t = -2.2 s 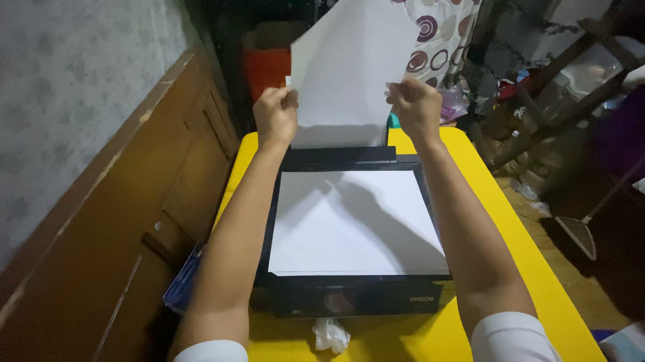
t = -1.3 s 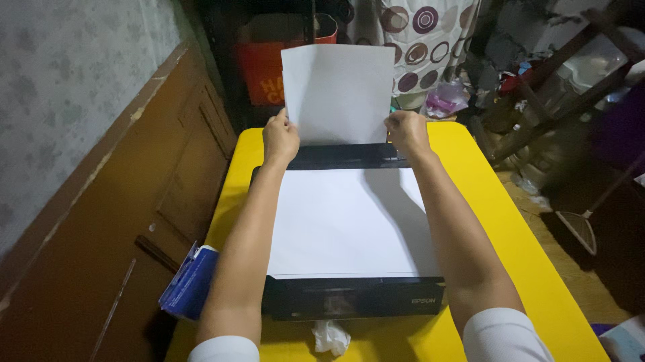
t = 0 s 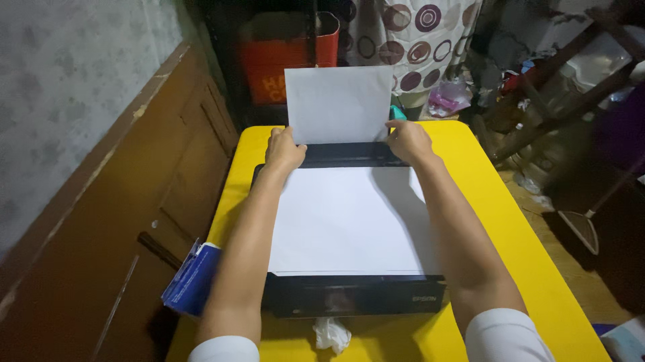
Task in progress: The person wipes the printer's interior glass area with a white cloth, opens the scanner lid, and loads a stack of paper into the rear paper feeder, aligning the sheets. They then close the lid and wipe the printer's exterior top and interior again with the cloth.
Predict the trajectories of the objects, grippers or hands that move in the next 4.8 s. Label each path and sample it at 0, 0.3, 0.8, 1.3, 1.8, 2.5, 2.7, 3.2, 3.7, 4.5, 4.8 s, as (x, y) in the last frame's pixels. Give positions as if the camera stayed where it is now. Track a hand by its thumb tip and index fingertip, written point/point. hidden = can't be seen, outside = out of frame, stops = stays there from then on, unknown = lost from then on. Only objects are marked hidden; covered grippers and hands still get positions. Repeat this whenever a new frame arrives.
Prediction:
white paper sheet: (351, 217) (351, 217) (351, 217) (351, 217) (352, 215) (347, 205) (351, 187) (351, 135) (357, 73) (341, 82) (344, 80)
left hand: (304, 148)/(289, 129) (293, 162)/(290, 158) (281, 178)/(280, 160) (278, 176)/(287, 162) (286, 171)/(284, 169) (314, 138)/(314, 134) (314, 141)/(300, 111) (297, 153)/(291, 137) (289, 100)/(290, 95) (289, 104)/(282, 78) (304, 123)/(291, 97)
right hand: (392, 136)/(388, 125) (395, 150)/(393, 143) (391, 186)/(390, 164) (392, 185)/(392, 162) (392, 187)/(393, 163) (367, 161)/(372, 155) (381, 144)/(385, 142) (402, 130)/(400, 134) (403, 90)/(402, 91) (398, 79)/(399, 82) (396, 95)/(399, 96)

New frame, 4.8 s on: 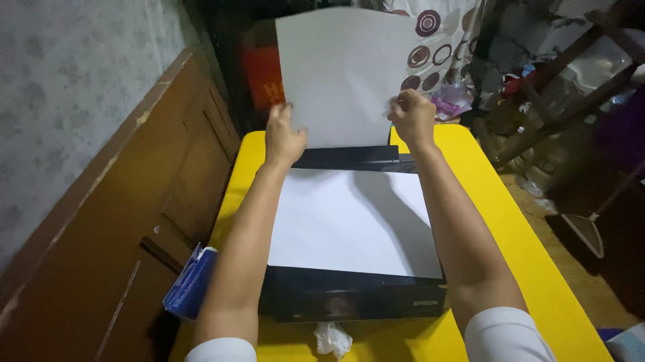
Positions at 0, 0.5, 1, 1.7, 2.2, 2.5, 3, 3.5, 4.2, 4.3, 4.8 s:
white paper sheet: (341, 85) (338, 98) (336, 101) (331, 115) stops
white paper sheet: (351, 218) (351, 218) (351, 218) (351, 218) (351, 218) (346, 222) (345, 220) (351, 211) (341, 169) (341, 175) (340, 105)
left hand: (302, 129)/(289, 103) (306, 146)/(291, 124) (301, 146)/(286, 127) (301, 155)/(286, 132) (297, 187)/(287, 168) (299, 187)/(288, 169) (286, 176)/(291, 150) (314, 150)/(316, 142) (289, 179)/(282, 159) (287, 179)/(280, 158) (278, 115)/(271, 108)
right hand: (392, 100)/(396, 101) (386, 123)/(391, 124) (384, 126)/(389, 126) (393, 121)/(403, 96) (389, 174)/(386, 167) (387, 189)/(385, 169) (383, 189)/(383, 166) (362, 163)/(364, 147) (385, 147)/(391, 141) (386, 152)/(393, 143) (396, 101)/(395, 106)

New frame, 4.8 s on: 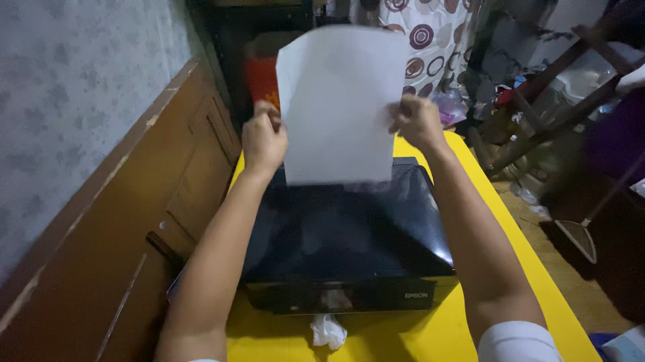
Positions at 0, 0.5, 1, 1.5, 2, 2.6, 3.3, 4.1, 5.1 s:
white paper sheet: (339, 109) (332, 88) (340, 100) (339, 105) (338, 119) (335, 125) (337, 118) stops
white cloth: (328, 331) (328, 331) (328, 331) (328, 331) (328, 331) (328, 331) (328, 331) (328, 331) (315, 351)
left hand: (280, 121)/(274, 114) (280, 105)/(275, 105) (285, 116)/(279, 113) (292, 133)/(289, 124) (293, 140)/(289, 125) (291, 130)/(273, 110) (292, 120)/(278, 110) (300, 168)/(290, 147) (285, 229)/(274, 199)
right hand: (392, 109)/(391, 114) (387, 95)/(383, 94) (384, 119)/(386, 121) (384, 123)/(387, 118) (389, 116)/(388, 111) (383, 120)/(383, 117) (383, 125)/(392, 115) (365, 157)/(359, 142) outside/(315, 357)

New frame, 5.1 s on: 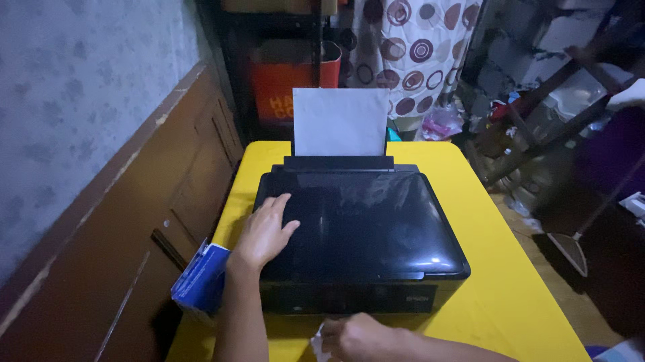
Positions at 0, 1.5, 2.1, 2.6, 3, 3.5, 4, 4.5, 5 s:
white cloth: (321, 343) (381, 163) (321, 160) (315, 163) (369, 167) (366, 150) (324, 190) (301, 163) (385, 163)
left hand: (295, 223)/(284, 193) (283, 226)/(268, 200) stops
right hand: (329, 356)/(320, 349) (389, 176)/(384, 172) (332, 174)/(319, 156) (313, 179)/(309, 176) (373, 176)/(372, 176) (377, 142)/(373, 134) (337, 189)/(331, 182) (309, 179)/(300, 173) (392, 182)/(381, 174)

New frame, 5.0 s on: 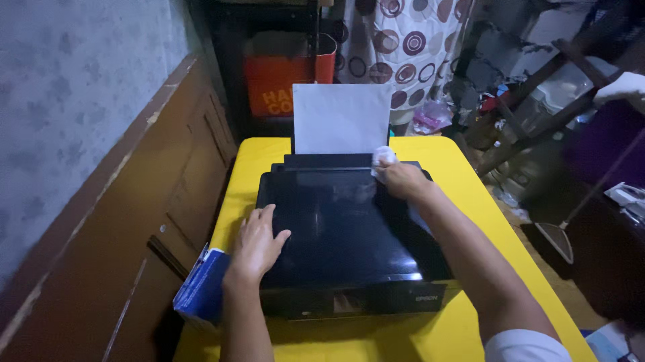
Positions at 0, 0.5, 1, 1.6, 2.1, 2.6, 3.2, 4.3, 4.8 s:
white cloth: (383, 161) (315, 169) (307, 173) (414, 174) (302, 175) (336, 178) (423, 173) (390, 196) (430, 180)
left hand: (287, 233)/(270, 204) (287, 233)/(271, 205) (286, 233)/(270, 206) (286, 234)/(267, 206) (286, 231)/(270, 206) (285, 232)/(267, 210) (286, 232)/(269, 209) (272, 226)/(267, 210) (273, 226)/(268, 209)
right hand: (391, 181)/(380, 173) (330, 186)/(320, 176) (315, 194)/(302, 180) (408, 185)/(410, 177) (308, 208)/(300, 188) (323, 213)/(326, 183) (400, 199)/(414, 176) (371, 236)/(380, 199) (409, 207)/(420, 188)

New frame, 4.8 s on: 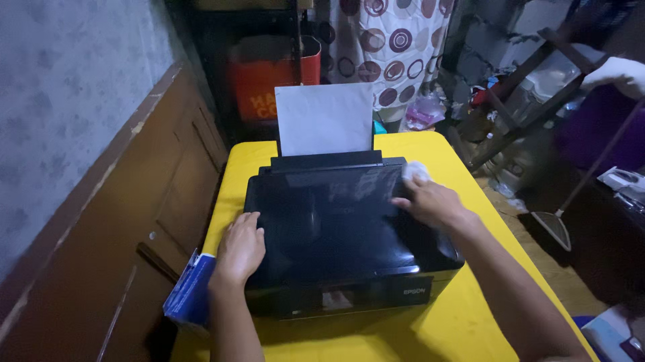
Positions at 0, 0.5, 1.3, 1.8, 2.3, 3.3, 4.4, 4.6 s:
white cloth: (414, 174) (283, 163) (398, 159) (336, 172) (309, 202) (343, 208) (438, 219) (405, 215)
right hand: (394, 202)/(405, 183) (273, 199)/(273, 172) (373, 183)/(388, 158) (335, 206)/(336, 187) (294, 251)/(299, 210) (329, 258)/(337, 221) (406, 256)/(427, 222) (376, 262)/(391, 216)

